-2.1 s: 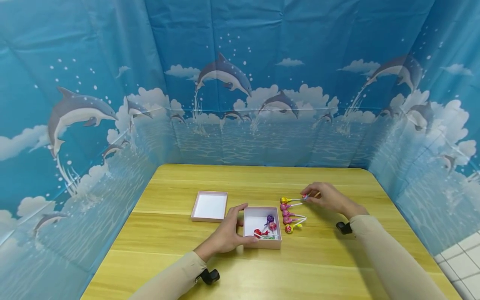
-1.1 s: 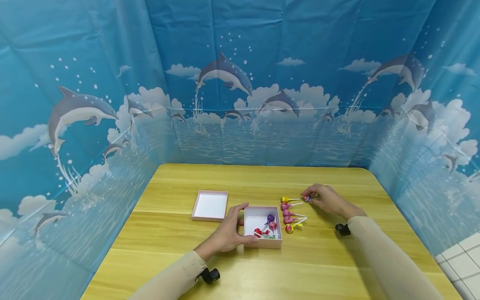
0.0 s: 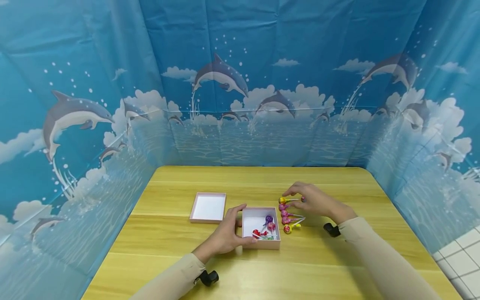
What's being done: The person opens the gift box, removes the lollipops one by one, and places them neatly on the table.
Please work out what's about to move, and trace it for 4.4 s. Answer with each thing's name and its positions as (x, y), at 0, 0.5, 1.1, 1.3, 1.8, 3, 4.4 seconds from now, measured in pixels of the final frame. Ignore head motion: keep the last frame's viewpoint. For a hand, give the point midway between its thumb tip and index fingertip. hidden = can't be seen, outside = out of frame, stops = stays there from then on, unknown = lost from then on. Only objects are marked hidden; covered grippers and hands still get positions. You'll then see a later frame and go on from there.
red lollipop: (257, 233) (257, 233) (257, 233) (257, 233) (255, 228) (255, 214) (272, 204)
right hand: (293, 200) (274, 214) (263, 236) (264, 237) (262, 233) (259, 218) (276, 207)

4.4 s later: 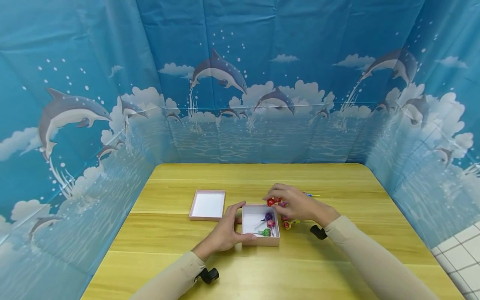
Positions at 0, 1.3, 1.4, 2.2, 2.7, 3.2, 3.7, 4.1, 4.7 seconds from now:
red lollipop: (271, 202) (286, 199) (287, 199) (297, 200) (302, 200) (306, 201) stops
right hand: (275, 204) (291, 200) (292, 199) (303, 200) (308, 200) stops

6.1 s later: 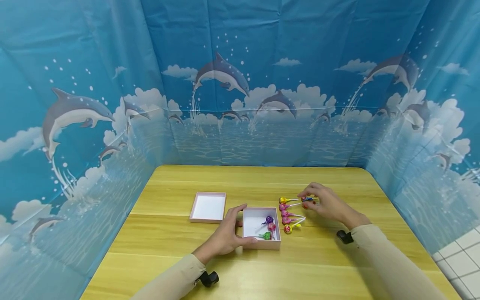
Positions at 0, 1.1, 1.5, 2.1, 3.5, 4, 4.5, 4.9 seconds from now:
green lollipop: (268, 236) (268, 236) (268, 236) (268, 236) (262, 226) (262, 221) (264, 220) (266, 220)
right hand: (308, 201) (284, 212) (274, 223) (269, 234) (268, 232) (269, 226) (269, 224) (272, 220)

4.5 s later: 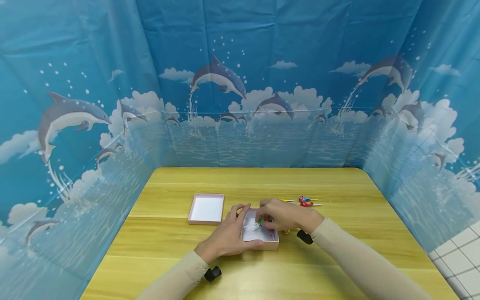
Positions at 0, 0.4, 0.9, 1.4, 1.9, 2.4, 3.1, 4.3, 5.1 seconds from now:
green lollipop: (261, 222) (263, 221) (267, 216) (270, 211) (276, 206) (280, 202) (289, 202) (309, 205) (308, 211)
right hand: (267, 225) (270, 222) (274, 217) (277, 211) (283, 207) (287, 203) (290, 206) (313, 206) (312, 212)

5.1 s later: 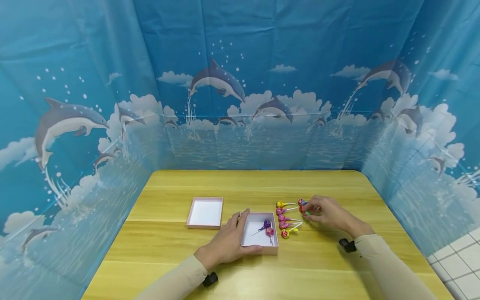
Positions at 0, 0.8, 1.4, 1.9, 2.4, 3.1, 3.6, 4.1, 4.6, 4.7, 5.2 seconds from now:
purple lollipop: (267, 223) (267, 223) (267, 223) (267, 223) (267, 223) (267, 223) (266, 223) (264, 223) (257, 227) (256, 228) (253, 233)
right hand: (311, 215) (310, 216) (311, 214) (307, 213) (289, 218) (272, 226) (266, 227) (264, 228) (261, 228) (261, 229) (260, 233)

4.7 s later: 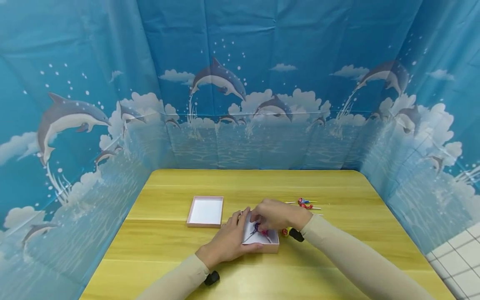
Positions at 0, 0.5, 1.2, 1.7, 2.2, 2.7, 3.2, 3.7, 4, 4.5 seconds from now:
purple lollipop: (257, 226) (254, 231) (255, 232) (254, 229) (255, 224) (258, 222) (261, 220) (266, 219) (269, 217) (274, 215)
right hand: (262, 227) (260, 231) (262, 234) (262, 232) (260, 226) (264, 225) (266, 223) (271, 221) (274, 220) (281, 216)

